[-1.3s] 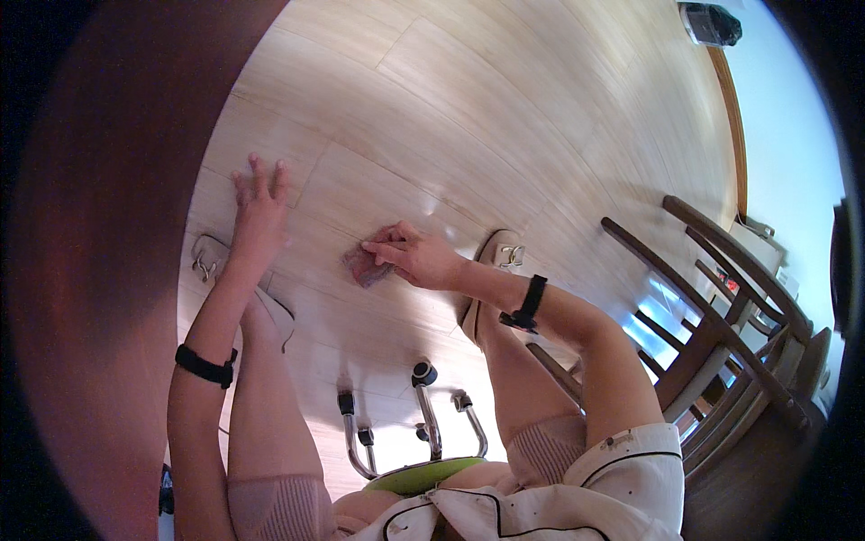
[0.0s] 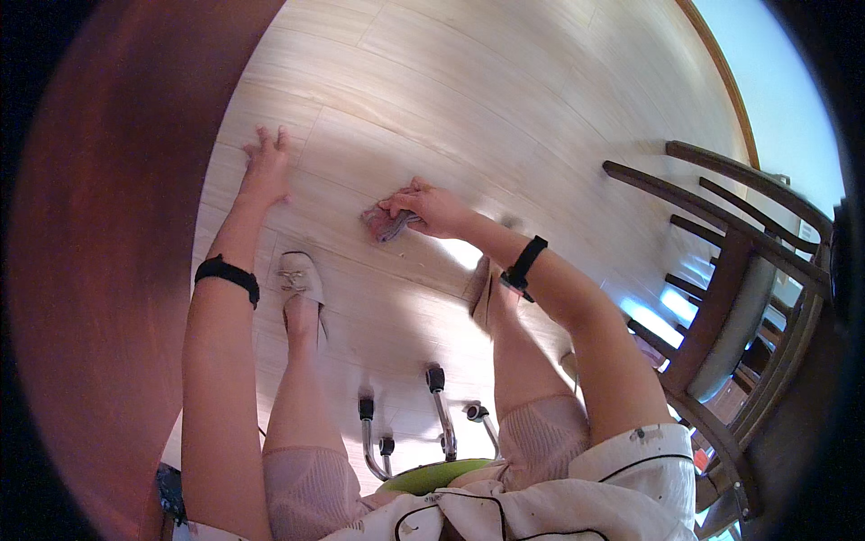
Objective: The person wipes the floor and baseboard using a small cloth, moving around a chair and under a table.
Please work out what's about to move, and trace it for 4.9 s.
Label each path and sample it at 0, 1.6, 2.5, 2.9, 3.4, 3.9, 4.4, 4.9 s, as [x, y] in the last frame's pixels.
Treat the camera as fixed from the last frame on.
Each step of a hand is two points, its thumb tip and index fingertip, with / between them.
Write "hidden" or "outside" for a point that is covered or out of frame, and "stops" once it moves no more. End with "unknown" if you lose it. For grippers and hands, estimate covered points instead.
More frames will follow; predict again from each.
small pink and gray cloth: [385, 222] [395, 207] [438, 234] [608, 203] [533, 238] [622, 229] [634, 264] [612, 248]
left hand: [283, 201]/[283, 133] [338, 199]/[360, 178] [343, 194]/[373, 171] [366, 192]/[393, 158] [398, 191]/[415, 110] [389, 220]/[411, 150] [381, 237]/[397, 164] [385, 247]/[403, 174]
right hand: [412, 228]/[396, 219] [422, 216]/[415, 199] [458, 238]/[456, 220] [599, 215]/[609, 205] [541, 258]/[547, 240] [618, 240]/[629, 232] [622, 272]/[630, 271] [636, 274]/[635, 275]

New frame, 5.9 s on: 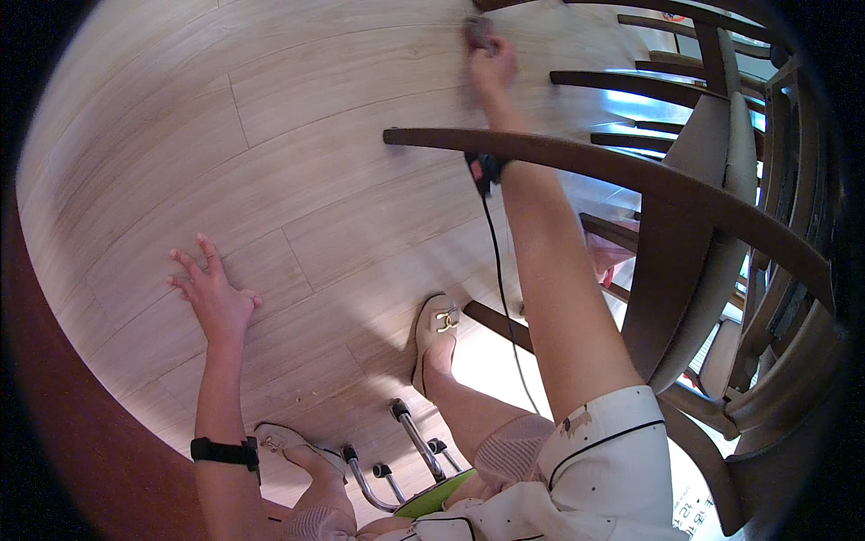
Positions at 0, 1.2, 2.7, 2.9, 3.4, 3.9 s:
small pink and gray cloth: [478, 34] [356, 241] [369, 224] [527, 128] [301, 261] [442, 264]
left hand: [245, 300]/[200, 235] [233, 275]/[196, 213] [223, 254]/[182, 193] [221, 241]/[183, 178] [259, 263]/[260, 233] [350, 308]/[353, 279]
right hand: [477, 56]/[484, 44] [387, 257]/[380, 239] [396, 243]/[382, 224] [491, 143]/[502, 129] [326, 272]/[320, 256] [456, 277]/[467, 258]

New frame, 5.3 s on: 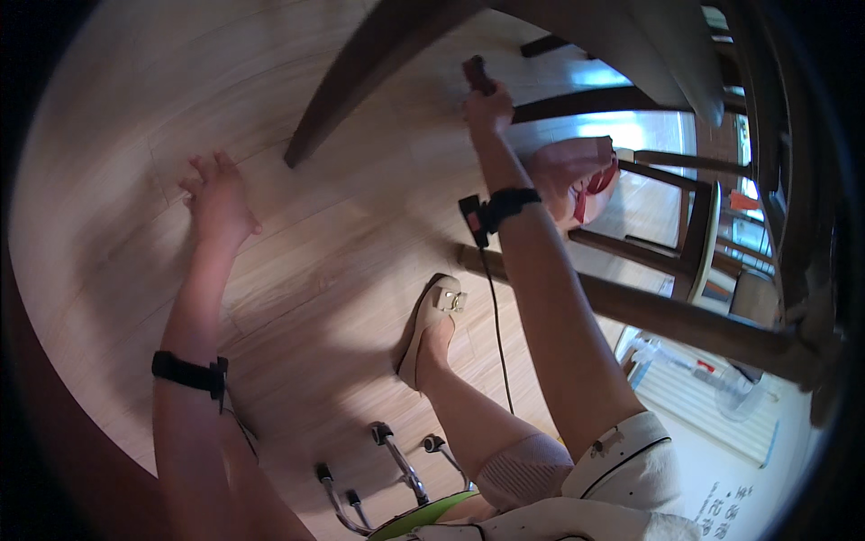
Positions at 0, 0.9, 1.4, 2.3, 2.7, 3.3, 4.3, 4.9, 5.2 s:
small pink and gray cloth: [477, 74] [401, 102] outside [242, 16] [369, 41] [198, 17] hidden [491, 57] [473, 65]
left hand: [246, 221]/[218, 155] [208, 183]/[200, 128] [209, 180]/[202, 126] [207, 189]/[198, 132] [212, 195]/[198, 129] [204, 184]/[194, 134] [204, 196]/[192, 125] [205, 205]/[186, 116] [205, 206]/[186, 117]
right hand: [474, 92]/[482, 85] [431, 112]/[429, 91] outside [277, 17]/[257, 7] [397, 49]/[380, 35] [223, 13]/[207, 8] [418, 104]/[423, 86] [496, 76]/[504, 66] [479, 74]/[486, 64]

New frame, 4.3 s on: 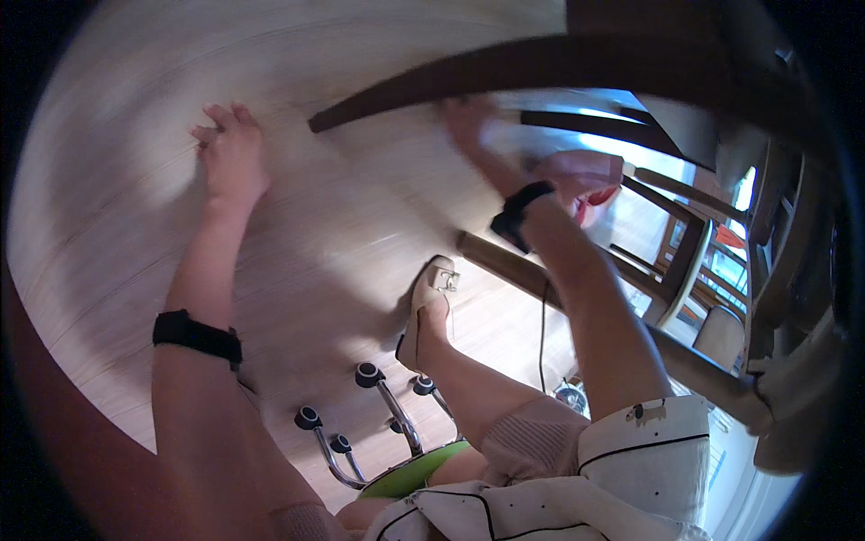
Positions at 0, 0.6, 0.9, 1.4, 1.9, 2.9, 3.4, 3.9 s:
small pink and gray cloth: hidden [528, 67] [509, 70] [364, 200] [465, 150] [446, 203] [423, 206] [417, 207]
left hand: [244, 169]/[237, 100] [246, 178]/[231, 91] [246, 179]/[231, 92] [255, 176]/[241, 92] [268, 171]/[255, 95] [326, 164]/[319, 99] [330, 194]/[338, 172] [257, 213]/[263, 200]
right hand: [454, 104]/[461, 88] [529, 85]/[538, 77] [513, 81]/[522, 71] [400, 197]/[388, 185] [468, 168]/[472, 147] [454, 219]/[458, 195] [426, 225]/[427, 200] [416, 230]/[419, 213]

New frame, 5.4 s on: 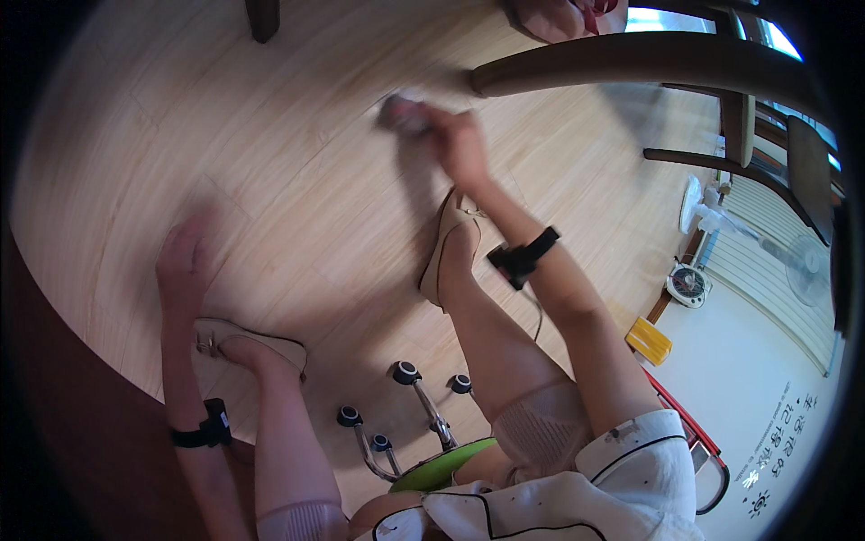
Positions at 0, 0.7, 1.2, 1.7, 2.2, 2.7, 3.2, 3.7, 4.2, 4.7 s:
small pink and gray cloth: [403, 115] [392, 67] [202, 224] [422, 105] [184, 302] [210, 101] [207, 339] [208, 200] [235, 131] [155, 250]
left hand: [202, 242]/[205, 214] [167, 295]/[161, 275] [207, 356]/[163, 342] [216, 353]/[166, 343] [206, 344]/[157, 334] [211, 347]/[158, 338] [190, 367]/[176, 363] [215, 405]/[203, 399] [207, 412]/[194, 404] [212, 404]/[200, 397]
right hand: [431, 139]/[419, 115] [403, 86]/[391, 58] [230, 230]/[207, 214] [424, 117]/[426, 95] [201, 286]/[179, 282] [227, 113]/[214, 93] [217, 320]/[206, 329] [232, 213]/[218, 200] [248, 133]/[237, 124] [175, 250]/[162, 243]

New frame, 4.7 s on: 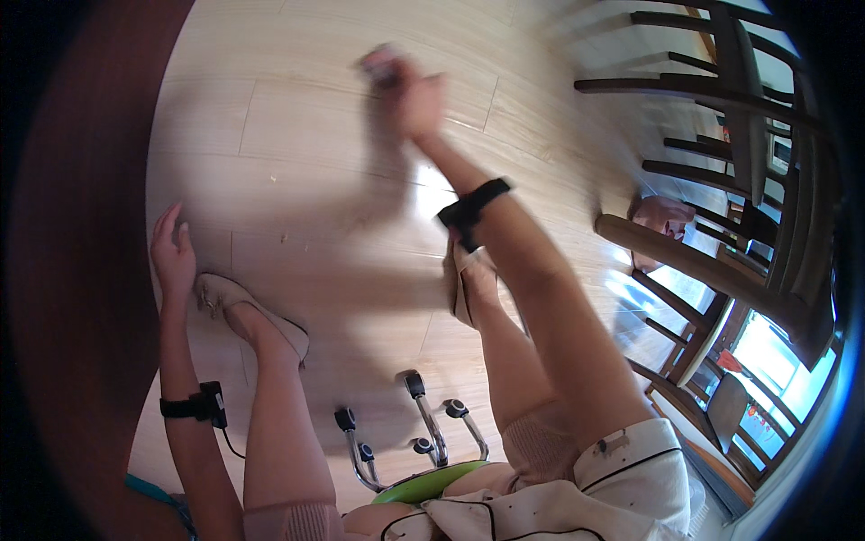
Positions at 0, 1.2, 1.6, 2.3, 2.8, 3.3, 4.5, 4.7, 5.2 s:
small pink and gray cloth: [380, 66] [233, 210] [494, 75] [512, 57] [197, 220] outside [204, 22] [167, 144] [205, 102]
left hand: [179, 231]/[176, 208] [180, 233]/[172, 201] [220, 244]/[215, 227] [192, 256]/[192, 243] [166, 247]/[168, 231] [165, 267]/[167, 253] [150, 282]/[153, 270] [146, 280]/[150, 263] [132, 318]/[133, 294]
right hand: [392, 92]/[392, 74] [259, 216]/[237, 216] [502, 96]/[500, 77] [511, 68]/[515, 58] [223, 221]/[205, 220] outside [215, 28]/[210, 12] [187, 163]/[173, 136] [235, 110]/[219, 94]

